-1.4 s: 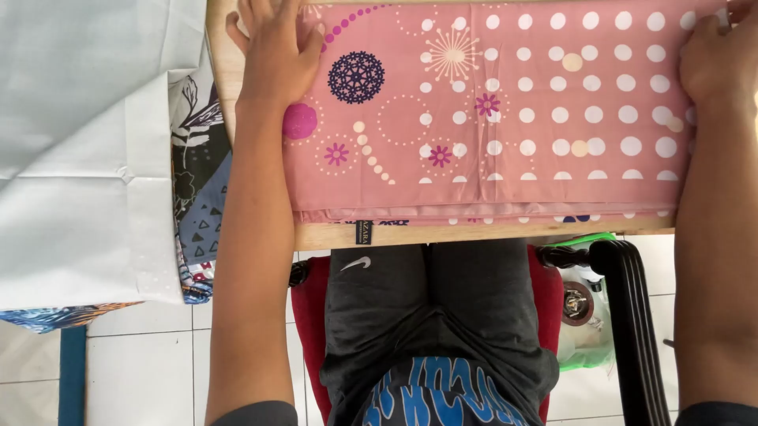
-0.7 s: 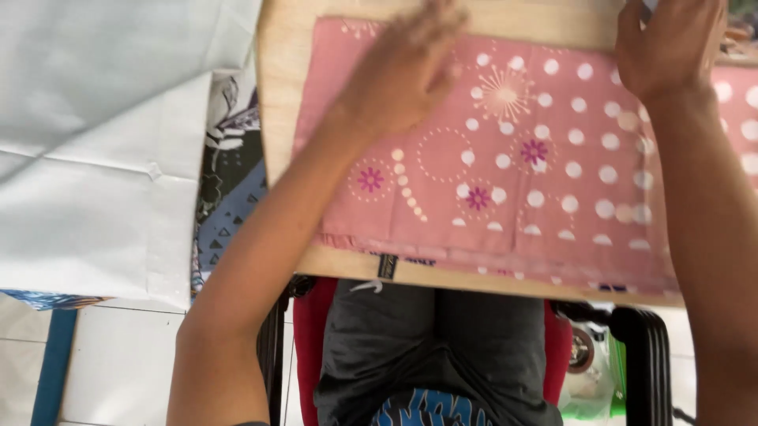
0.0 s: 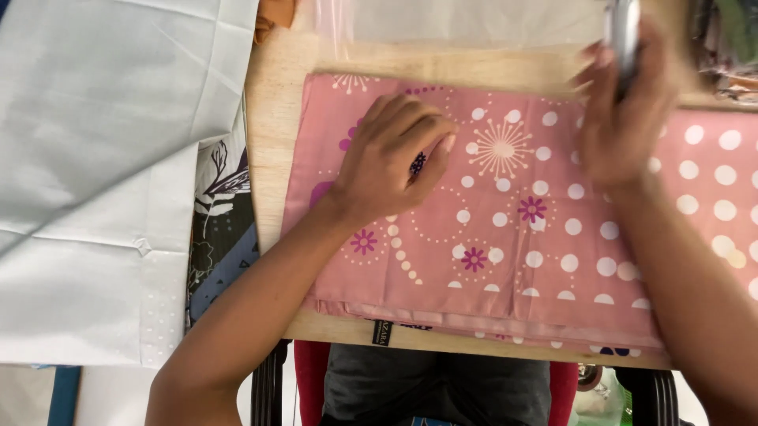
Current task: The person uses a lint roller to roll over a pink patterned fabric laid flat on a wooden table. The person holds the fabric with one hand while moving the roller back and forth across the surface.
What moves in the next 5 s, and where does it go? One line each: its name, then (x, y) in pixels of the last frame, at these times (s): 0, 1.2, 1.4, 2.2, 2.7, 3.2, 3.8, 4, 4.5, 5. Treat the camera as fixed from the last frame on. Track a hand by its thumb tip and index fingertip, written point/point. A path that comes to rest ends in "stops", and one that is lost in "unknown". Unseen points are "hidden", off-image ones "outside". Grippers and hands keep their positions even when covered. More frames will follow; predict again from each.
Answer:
lint roller with gray handle: (623, 30) (493, 75) (475, 72) (261, 130) (319, 138) (349, 262) (340, 297) (235, 298) (236, 292) (500, 312)
left hand: (450, 142)/(459, 130) (469, 157)/(477, 125) (450, 139)/(456, 127) (282, 185)/(255, 189) (319, 179)/(296, 189) (345, 316)/(326, 318) (329, 350)/(317, 345) (253, 357)/(233, 359) (251, 349)/(242, 354) (492, 401)/(514, 391)
right hand: (610, 50)/(615, 29) (461, 168)/(459, 151) (474, 147)/(464, 135) (530, 92)/(534, 104) (533, 92)/(539, 105) (531, 90)/(540, 109) (531, 89)/(535, 98) (530, 92)/(533, 100) (533, 92)/(543, 110) outside/(516, 356)

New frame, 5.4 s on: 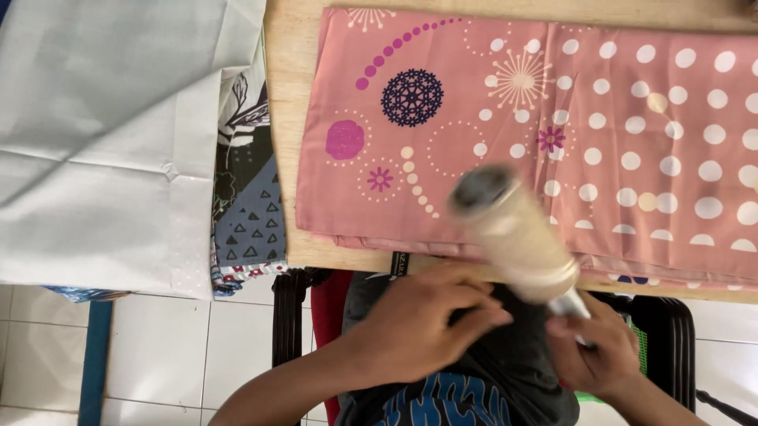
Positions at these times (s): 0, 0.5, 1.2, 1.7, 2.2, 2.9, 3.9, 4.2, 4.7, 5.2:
lint roller with gray handle: (533, 260) (467, 241) (650, 217) (656, 241) (649, 262) (738, 242) (743, 243) (644, 244) (636, 255) (640, 255)
left hand: (498, 310)/(504, 297) (409, 183)/(396, 121) (418, 180)/(400, 115) (415, 193)/(403, 124) (416, 193)/(401, 126) (423, 186)/(404, 118) (413, 189)/(398, 116) stops
right hand: (551, 324)/(554, 323) (487, 337)/(503, 322) (607, 308)/(606, 316) (625, 310)/(640, 293) (665, 336)/(644, 316) (718, 321)/(708, 298) (703, 314)/(706, 298) (657, 315)/(656, 302) (666, 323)/(661, 304) (662, 324)/(664, 301)

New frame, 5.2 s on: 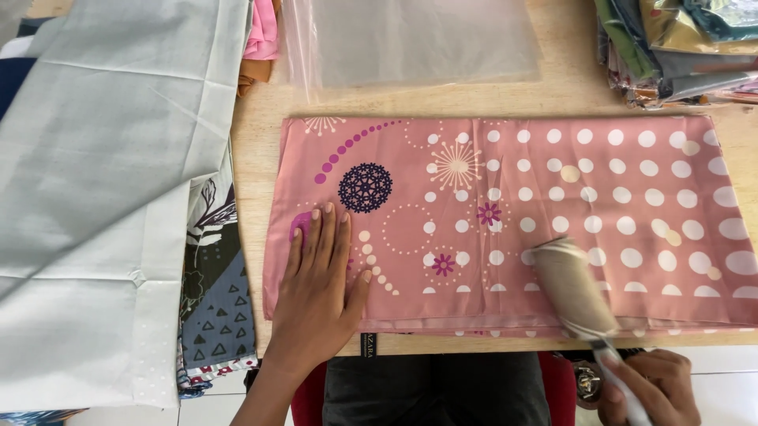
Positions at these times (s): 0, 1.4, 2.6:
lint roller with gray handle: (585, 310) (646, 277) (661, 280)
right hand: (618, 377)/(614, 353) (628, 371)/(624, 348) (625, 337)/(613, 337)

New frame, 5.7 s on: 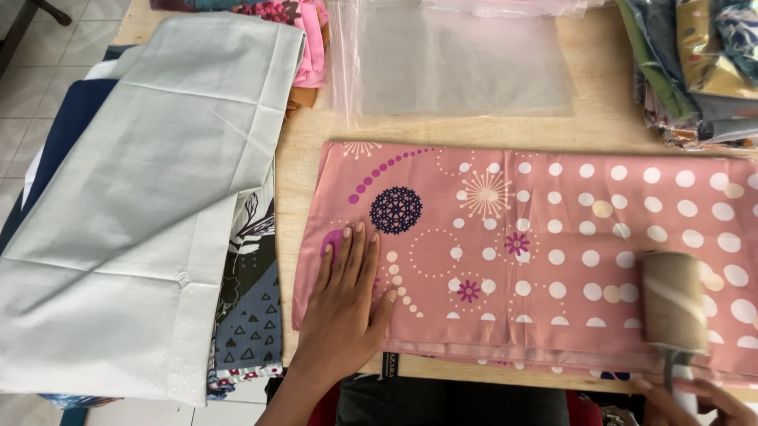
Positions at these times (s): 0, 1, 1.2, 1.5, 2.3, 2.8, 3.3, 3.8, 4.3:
lint roller with gray handle: (675, 322) (677, 312) (676, 311) (676, 309) (679, 317) (663, 316) (614, 320) (614, 319) (591, 317)
right hand: (650, 397)/(657, 388) (668, 386)/(644, 370) (666, 385)/(643, 371) (665, 385)/(641, 371) (636, 403)/(635, 393) (644, 407)/(649, 390) (632, 418)/(620, 400) (623, 415)/(623, 404) outside/(588, 413)

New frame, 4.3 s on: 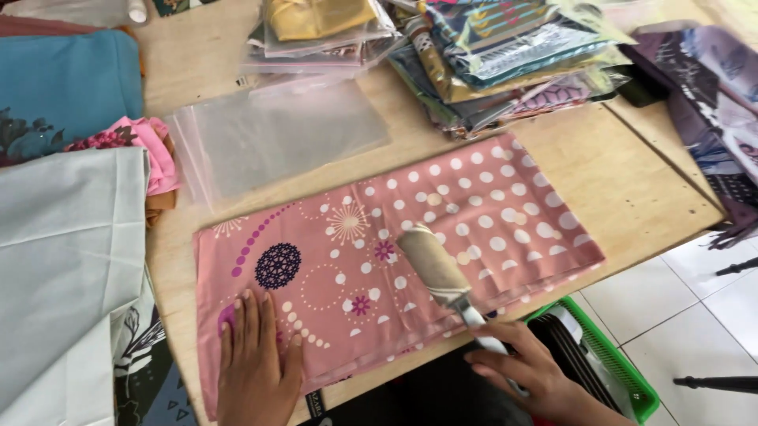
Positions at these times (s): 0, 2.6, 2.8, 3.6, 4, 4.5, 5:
lint roller with gray handle: (444, 280) hidden (473, 304) (499, 264) (492, 271) (483, 275) (495, 261)

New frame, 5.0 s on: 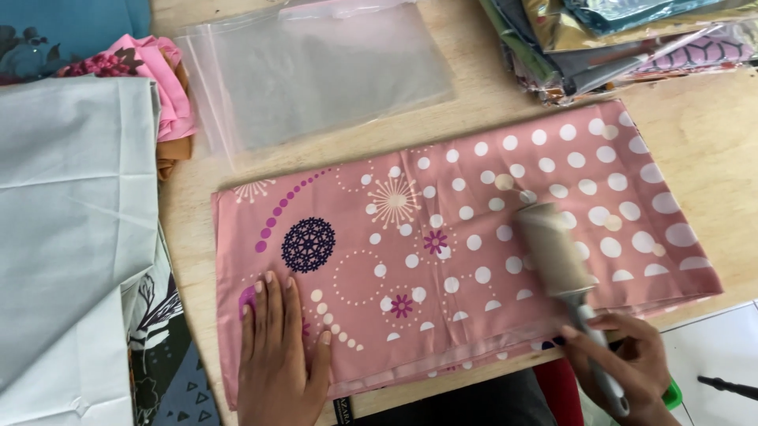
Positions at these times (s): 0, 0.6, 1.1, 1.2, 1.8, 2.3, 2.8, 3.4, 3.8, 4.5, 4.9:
lint roller with gray handle: (563, 270) (589, 280) (553, 302) (590, 273) (578, 293) (558, 274) (558, 270) (559, 271) (560, 271) (555, 274) (546, 277)
right hand: (570, 333)/(573, 328) (583, 347)/(602, 351) (591, 359)/(589, 345) (596, 328)/(598, 324) (580, 370)/(607, 355) (567, 333)/(562, 326) (573, 323)/(571, 319) (570, 327)/(573, 321) (571, 329)/(573, 323) (557, 340)/(573, 319) (558, 365)/(566, 328)

